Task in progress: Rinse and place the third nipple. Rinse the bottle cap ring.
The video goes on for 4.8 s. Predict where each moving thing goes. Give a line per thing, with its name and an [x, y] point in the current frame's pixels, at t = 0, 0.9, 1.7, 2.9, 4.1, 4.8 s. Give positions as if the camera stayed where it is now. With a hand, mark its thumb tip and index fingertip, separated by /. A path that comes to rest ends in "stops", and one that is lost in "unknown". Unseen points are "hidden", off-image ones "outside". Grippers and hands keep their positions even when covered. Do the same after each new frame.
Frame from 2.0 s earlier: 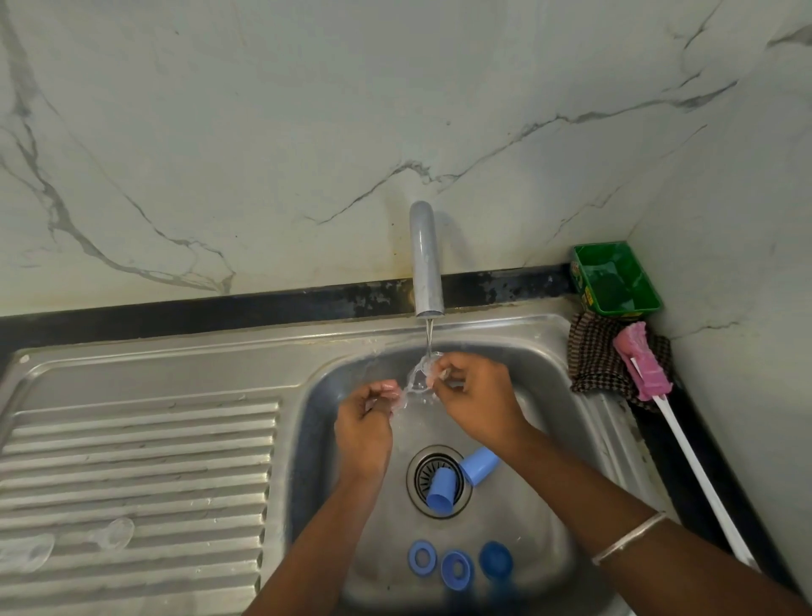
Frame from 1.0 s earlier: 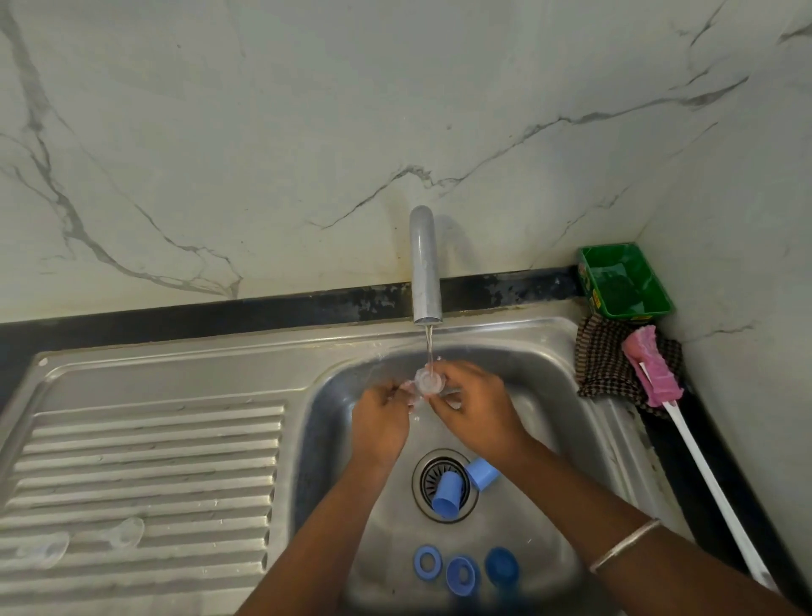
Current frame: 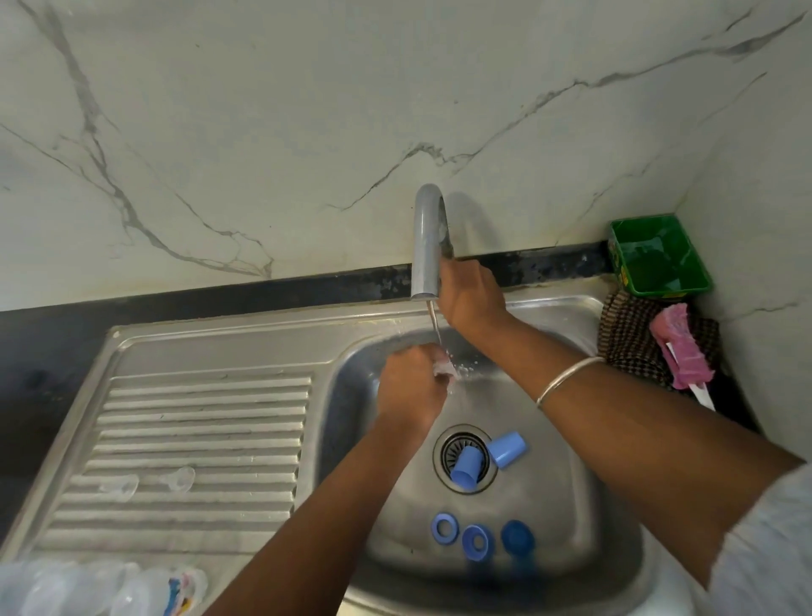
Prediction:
clear bottle nipple: [445, 370] [446, 485] [395, 464] [222, 471] [226, 480] [226, 480]
light blue bottle cap ring: [444, 528] [444, 528] [444, 528] [444, 528] [436, 528] [447, 446]
left hand: [448, 371]/[450, 363] [434, 475]/[441, 483] [342, 469]/[351, 462] [311, 503]/[292, 531] [396, 500]/[400, 492] [434, 432]/[448, 453]
right hand: [435, 277]/[444, 272] [437, 515]/[455, 494] [379, 475]/[395, 447] [224, 493]/[215, 454] [448, 532]/[440, 520] [436, 454]/[455, 446]

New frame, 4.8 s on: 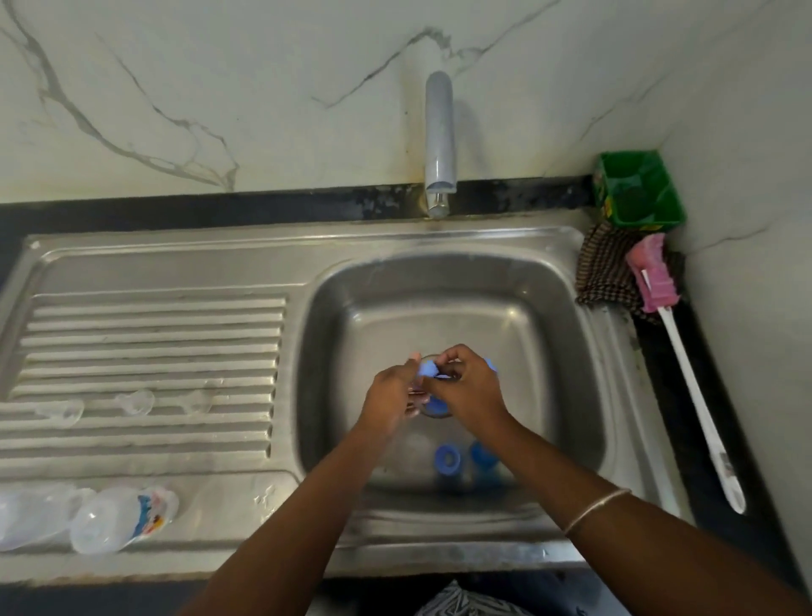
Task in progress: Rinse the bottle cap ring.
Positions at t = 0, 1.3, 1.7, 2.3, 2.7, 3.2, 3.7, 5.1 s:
light blue bottle cap ring: [429, 370] [434, 264] [436, 260] [443, 279] [434, 275] [433, 292] [432, 291] [487, 402]
pink sponge bottle brush with white handle: [675, 338] [675, 338] [675, 338] [675, 338] [675, 338] [675, 338] [675, 338] [641, 253]
chrome tap handle: [438, 202] [445, 218] [448, 218] hidden hidden hidden [440, 212] [434, 199]
left hand: [417, 355]/[430, 376] [446, 273]/[431, 245] [445, 275]/[440, 246] [431, 268]/[448, 283] [430, 256]/[449, 272] [432, 281]/[454, 294] [452, 301]/[437, 289] [493, 380]/[495, 400]
right hand: [418, 376]/[437, 369] [439, 214]/[434, 214] [428, 211]/[431, 213] [472, 265]/[471, 250] [459, 258]/[457, 246] [441, 226]/[446, 206] [426, 194]/[425, 209] [634, 284]/[657, 256]

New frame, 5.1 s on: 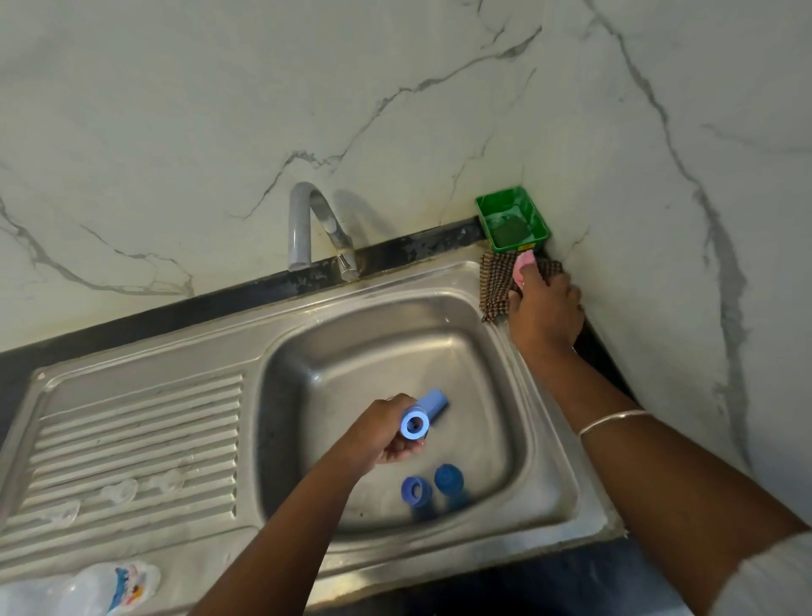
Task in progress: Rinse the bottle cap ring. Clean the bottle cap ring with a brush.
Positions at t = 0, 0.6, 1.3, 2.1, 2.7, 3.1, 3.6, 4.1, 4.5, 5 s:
light blue bottle cap ring: [415, 424] [396, 411] [323, 445] [309, 450] [305, 434] [313, 450] [297, 453] [282, 470] [280, 447] [281, 457]
pink sponge bottle brush with white handle: [525, 268] [522, 394] [259, 481] [347, 534] [212, 524] [324, 512] [222, 534] [198, 533] [165, 549] outside
left hand: [414, 404]/[420, 421] [397, 399]/[396, 410] [306, 420]/[336, 433] [296, 421]/[322, 450] [289, 419]/[320, 430] [297, 430]/[327, 441] [283, 436]/[303, 443] [266, 434]/[293, 447] [257, 424]/[308, 433] [252, 434]/[308, 440]
right hand: [516, 296]/[529, 268] [462, 356]/[440, 297] [306, 429]/[317, 436] [320, 459]/[316, 458] [281, 459]/[280, 458] [333, 459]/[298, 455] [308, 444]/[299, 455] [284, 456]/[268, 435] [262, 466]/[259, 428] [253, 471]/[267, 438]

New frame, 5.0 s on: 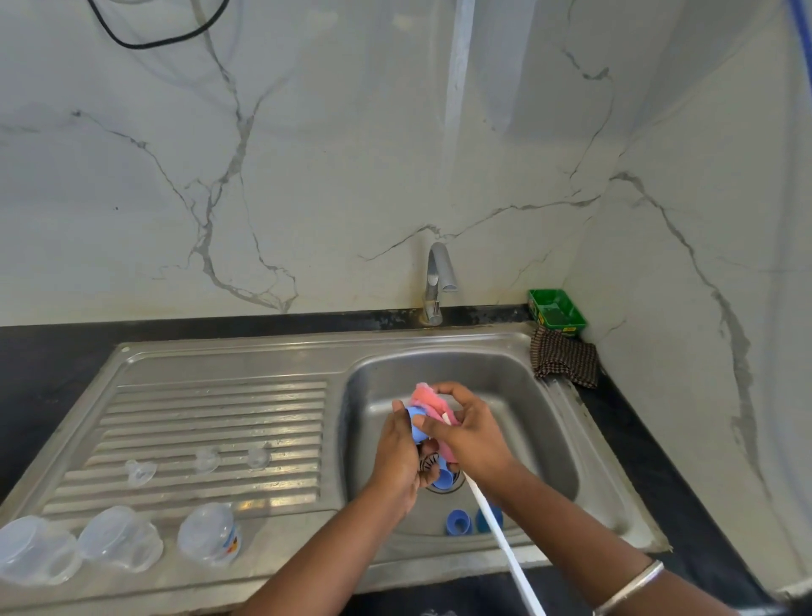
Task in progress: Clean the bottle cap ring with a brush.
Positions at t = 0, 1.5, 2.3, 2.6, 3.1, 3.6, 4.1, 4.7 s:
light blue bottle cap ring: [416, 423] [412, 422] [416, 432] [411, 444] [407, 436] [414, 423] [450, 434] [475, 388]
pink sponge bottle brush with white handle: [473, 488] [536, 478] [525, 476] [450, 431] [533, 466] [462, 420] [521, 371] [602, 309]
left hand: [401, 398]/[436, 415] [421, 435]/[434, 420] [415, 428]/[443, 441] [404, 434]/[435, 453] [401, 424]/[414, 442] [406, 408]/[427, 429] [448, 414]/[459, 439] [491, 387]/[475, 386]
right hand: [415, 418]/[424, 397] [433, 438]/[418, 415] [442, 468]/[416, 451] [459, 446]/[439, 420] [444, 444]/[420, 430] [432, 441]/[422, 424] [477, 425]/[464, 401] [565, 373]/[570, 338]

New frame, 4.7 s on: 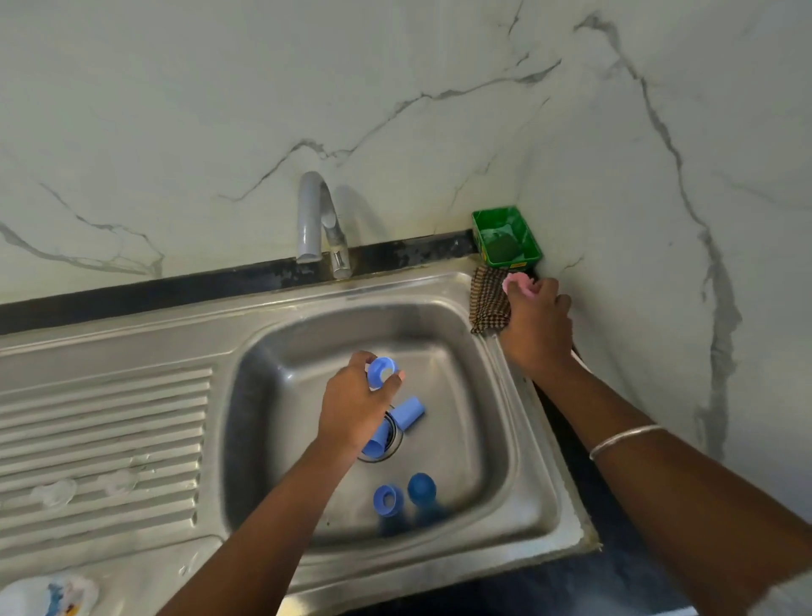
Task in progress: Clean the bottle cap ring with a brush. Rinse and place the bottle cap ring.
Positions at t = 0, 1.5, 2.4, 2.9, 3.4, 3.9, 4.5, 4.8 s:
light blue bottle cap ring: [381, 372] [333, 325] [339, 312] [333, 321] [350, 318] [337, 313] [340, 314] [345, 312]
pink sponge bottle brush with white handle: [520, 285] [417, 272] stops
chrome tap handle: [340, 262] [350, 280] hidden hidden hidden hidden hidden [350, 267]
left hand: [401, 369]/[382, 367] [349, 330]/[335, 316] [350, 320]/[349, 308] [319, 318]/[340, 320] [340, 309]/[349, 322] [301, 321]/[312, 322] [339, 312]/[348, 308] [345, 304]/[352, 308]
right hand: [504, 331]/[512, 284] [336, 264]/[337, 274] [350, 309]/[338, 294] [328, 331]/[325, 321] [341, 326]/[348, 310] [330, 328]/[343, 321] [350, 300]/[346, 300] [324, 254]/[331, 252]

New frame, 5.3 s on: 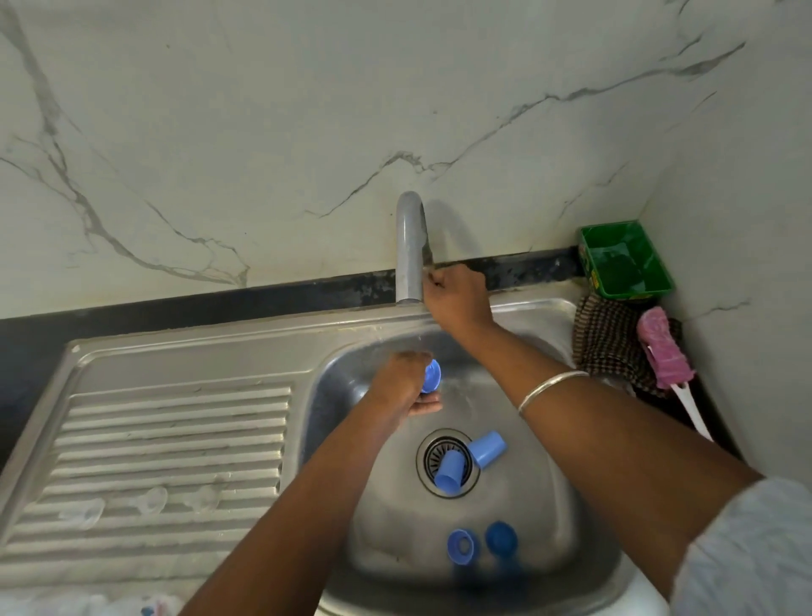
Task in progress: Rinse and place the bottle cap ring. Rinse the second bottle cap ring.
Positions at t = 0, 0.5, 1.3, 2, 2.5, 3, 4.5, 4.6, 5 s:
light blue bottle cap ring: [430, 375] [431, 461] [396, 487] [215, 476] [75, 476] [87, 469] [124, 468] stops
light blue bottle cap ring: [462, 546] [462, 546] [462, 546] [462, 546] [462, 546] [462, 546] [455, 548] [456, 548] [447, 501]
left hand: [428, 354]/[432, 360] [446, 479]/[428, 444] [364, 491]/[371, 488] [273, 498]/[277, 482] [251, 510]/[253, 501] [239, 518]/[241, 521] [410, 532]/[411, 515] [410, 532]/[410, 515] [417, 493]/[430, 508]
right hand: [424, 271]/[435, 301] [421, 460]/[428, 452] [389, 480]/[398, 475] [243, 466]/[255, 438] [119, 467]/[122, 446] [121, 461]/[119, 433] [470, 549]/[462, 545] [466, 546]/[459, 538] [448, 506]/[449, 489]

